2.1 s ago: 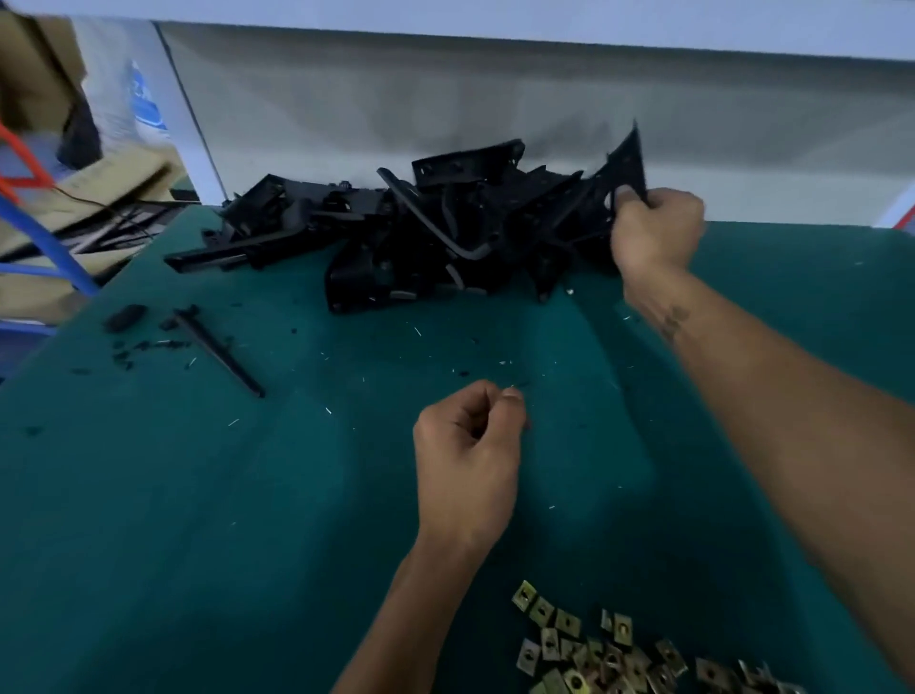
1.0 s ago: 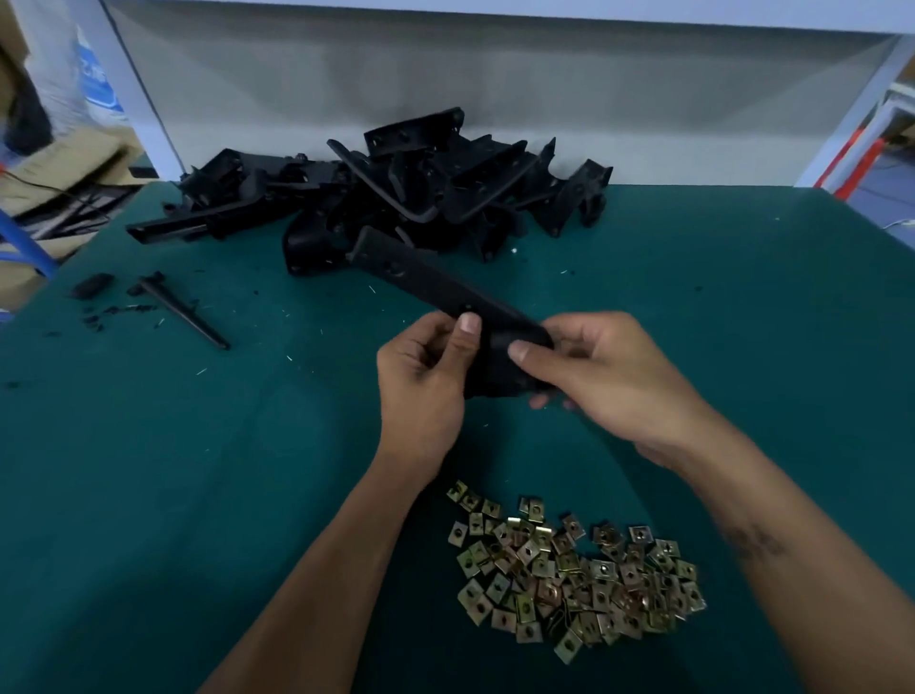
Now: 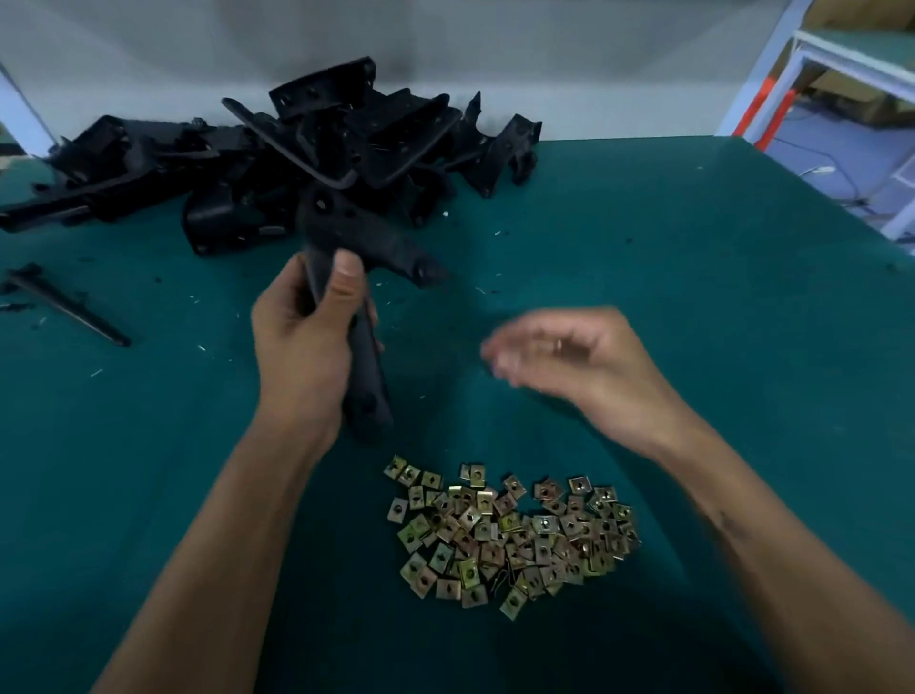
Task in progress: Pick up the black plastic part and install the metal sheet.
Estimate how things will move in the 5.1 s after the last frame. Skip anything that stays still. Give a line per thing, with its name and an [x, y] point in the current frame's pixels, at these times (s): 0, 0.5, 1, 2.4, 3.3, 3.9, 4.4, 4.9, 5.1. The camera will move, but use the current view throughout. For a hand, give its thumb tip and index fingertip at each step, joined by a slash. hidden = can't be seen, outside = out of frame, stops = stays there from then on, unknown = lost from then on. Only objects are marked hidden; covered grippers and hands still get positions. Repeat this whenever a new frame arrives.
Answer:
black angled plastic bracket: [343, 293] [364, 355] [388, 378] [395, 388] stops
small brass metal clip: hidden [529, 451] [484, 372] [492, 351] [494, 349] [471, 359] [466, 362] [453, 368] [458, 369]
left hand: [347, 244]/[351, 279] [380, 309]/[387, 299] [431, 323]/[421, 331] [442, 347]/[432, 347] stops
right hand: [499, 358]/[489, 356] [524, 453]/[523, 450] [478, 383]/[478, 379] [496, 362]/[475, 345] [497, 343]/[493, 340] [480, 354]/[479, 354] [474, 358]/[489, 368] [490, 342]/[470, 383] [522, 324]/[486, 344]

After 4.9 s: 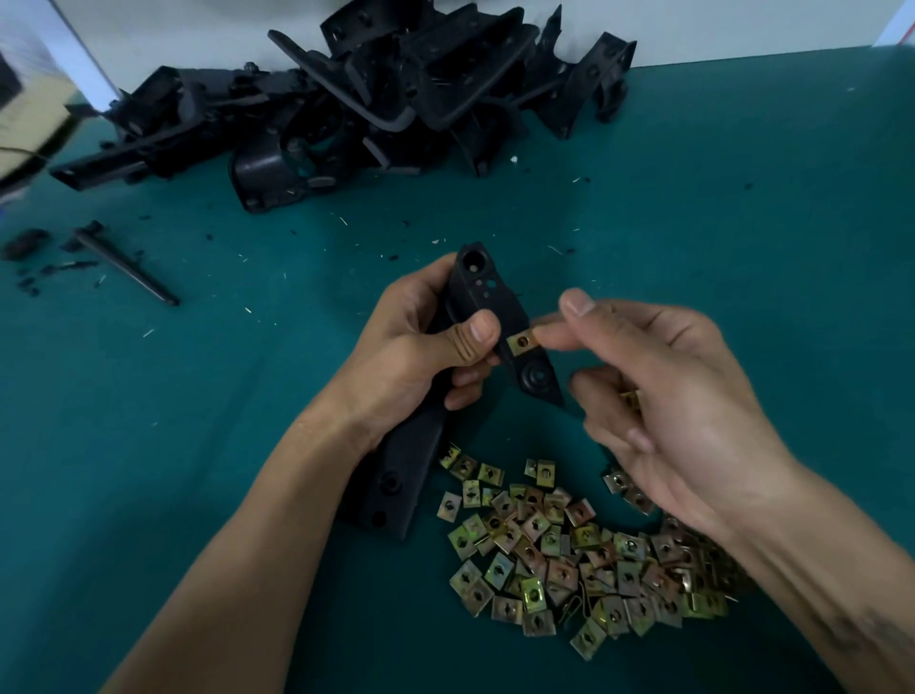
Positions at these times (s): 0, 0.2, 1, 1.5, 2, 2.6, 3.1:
small brass metal clip: [522, 342] [526, 342] [531, 352] [531, 355] [532, 357] [540, 362] [538, 366]
small brass metal clip: hidden hidden [583, 299] [558, 295] [572, 306] [554, 305] [529, 301]
left hand: [515, 314]/[492, 312] [508, 317]/[492, 315] [509, 328]/[498, 319] [511, 329]/[500, 323] [512, 332]/[502, 323] [508, 320]/[513, 326] [514, 323]/[520, 316]
right hand: [573, 310]/[542, 361] [614, 287]/[564, 312] [595, 298]/[574, 287] [573, 312]/[568, 306] [578, 315]/[551, 294] [563, 312]/[560, 289] [542, 300]/[536, 292]

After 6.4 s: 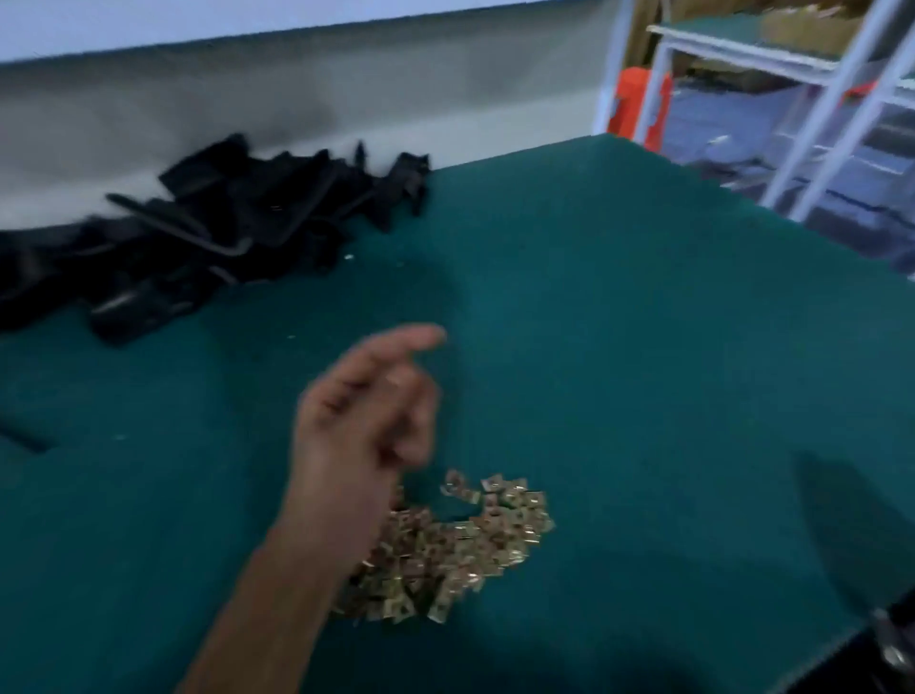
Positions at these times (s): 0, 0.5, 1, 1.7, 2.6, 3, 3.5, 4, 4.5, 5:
black angled plastic bracket: [396, 189] [396, 189] [397, 175] [327, 350] [325, 384] [328, 377] [333, 374] stops
small brass metal clip: hidden hidden hidden hidden [442, 483] [430, 459] [385, 331] [367, 346] stops
left hand: [422, 377]/[447, 356] [277, 353]/[288, 372] [289, 350]/[302, 365] [289, 351]/[295, 367] [340, 367]/[311, 419] [340, 366]/[323, 404] [340, 364]/[320, 398] stops

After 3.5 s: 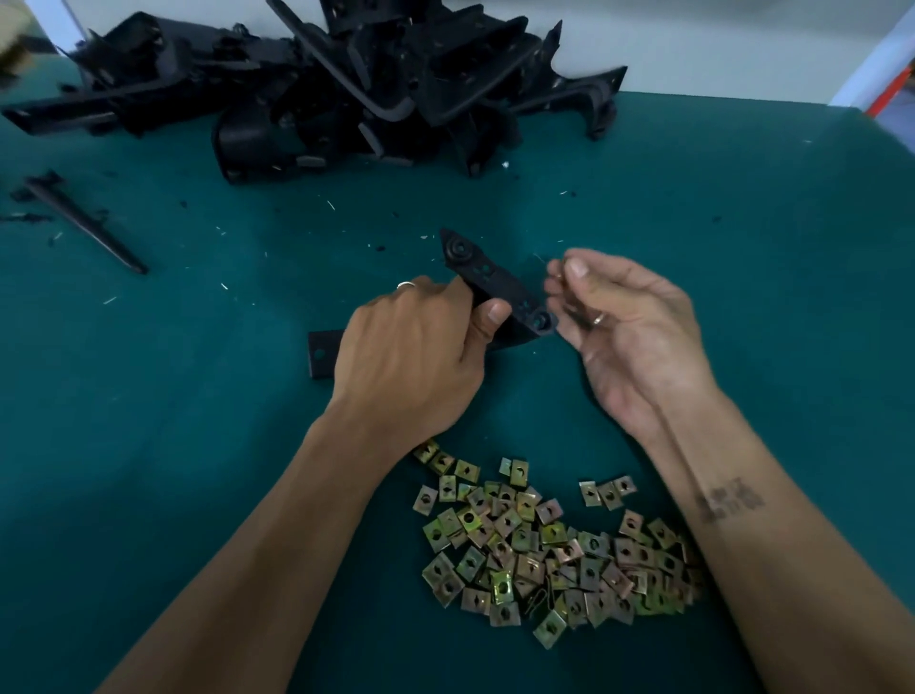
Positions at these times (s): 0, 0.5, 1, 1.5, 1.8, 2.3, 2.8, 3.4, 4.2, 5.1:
black angled plastic bracket: [480, 301] [484, 299] [483, 296] [483, 298] [481, 298] [481, 299] [477, 298] [484, 304] [492, 311] [501, 315]
small brass metal clip: [563, 269] [540, 281] [537, 281] [533, 286] [533, 292] [529, 300] [527, 303] [531, 310] [537, 321] [542, 330]
small brass metal clip: hidden hidden hidden hidden hidden hidden hidden [622, 493] [535, 276] [522, 271]
left hand: [502, 293]/[451, 322] [507, 294]/[453, 325] [504, 289]/[454, 318] [504, 295]/[453, 319] [504, 295]/[457, 308] [496, 294]/[453, 309] [498, 288]/[447, 327] [499, 294]/[452, 336] [509, 300]/[467, 331] [525, 311]/[466, 337]
right hand: [567, 271]/[567, 260] [547, 279]/[558, 285] [548, 276]/[560, 285] [539, 281]/[559, 296] [535, 291]/[558, 300] [531, 292]/[541, 300] [623, 396]/[603, 367] [617, 511]/[631, 499] [542, 273]/[532, 260] [526, 270]/[529, 266]

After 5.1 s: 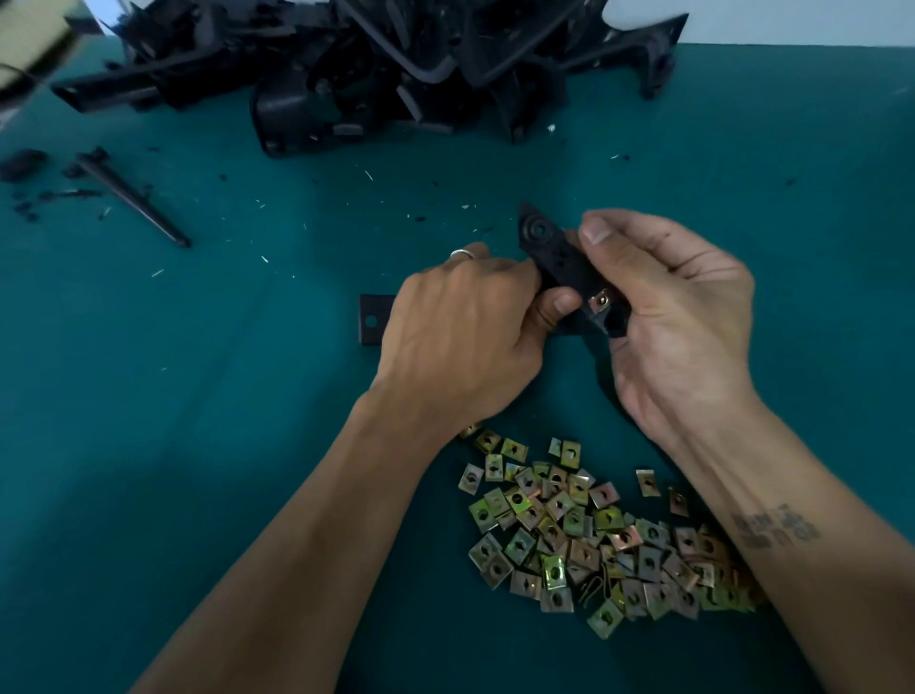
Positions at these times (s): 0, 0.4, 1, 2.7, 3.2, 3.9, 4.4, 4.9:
black angled plastic bracket: [552, 285] [555, 288] [552, 290] outside outside hidden hidden hidden
black angled plastic bracket: [525, 34] [525, 34] [525, 34] [525, 34] [525, 34] [525, 34] [511, 19] [488, 20]
left hand: [581, 279]/[514, 309] [581, 283]/[515, 309] [585, 288]/[518, 315] outside outside [457, 247]/[487, 253] [467, 245]/[496, 251] [519, 195]/[531, 192]
right hand: [582, 235]/[584, 231] [583, 235]/[582, 237] [582, 234]/[596, 259] outside outside [692, 210]/[675, 204] [520, 0]/[531, 43] [546, 52]/[559, 39]

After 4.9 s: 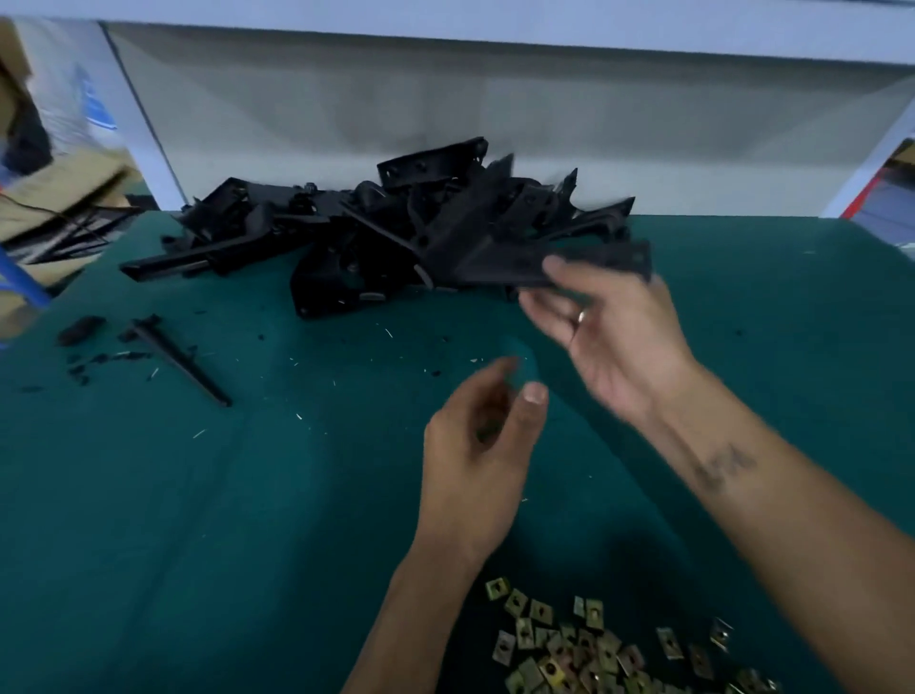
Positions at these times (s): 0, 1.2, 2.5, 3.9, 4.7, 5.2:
black angled plastic bracket: [500, 253] [520, 471] [528, 477] [515, 472] [520, 483] [519, 485]
small brass metal clip: hidden [683, 568] [612, 447] [580, 448] [591, 461] [592, 463]
small brass metal clip: hidden [691, 624] [691, 624] [691, 624] [700, 621] [726, 584]
left hand: [534, 384]/[540, 372] [559, 435]/[569, 423] [590, 443]/[549, 424] [568, 431]/[536, 420] [558, 411]/[541, 428] [562, 416]/[543, 429]
right hand: [544, 271]/[551, 258] [693, 572]/[696, 562] [621, 453]/[617, 415] [643, 434]/[608, 428] [713, 644]/[712, 617] [736, 599]/[730, 580]

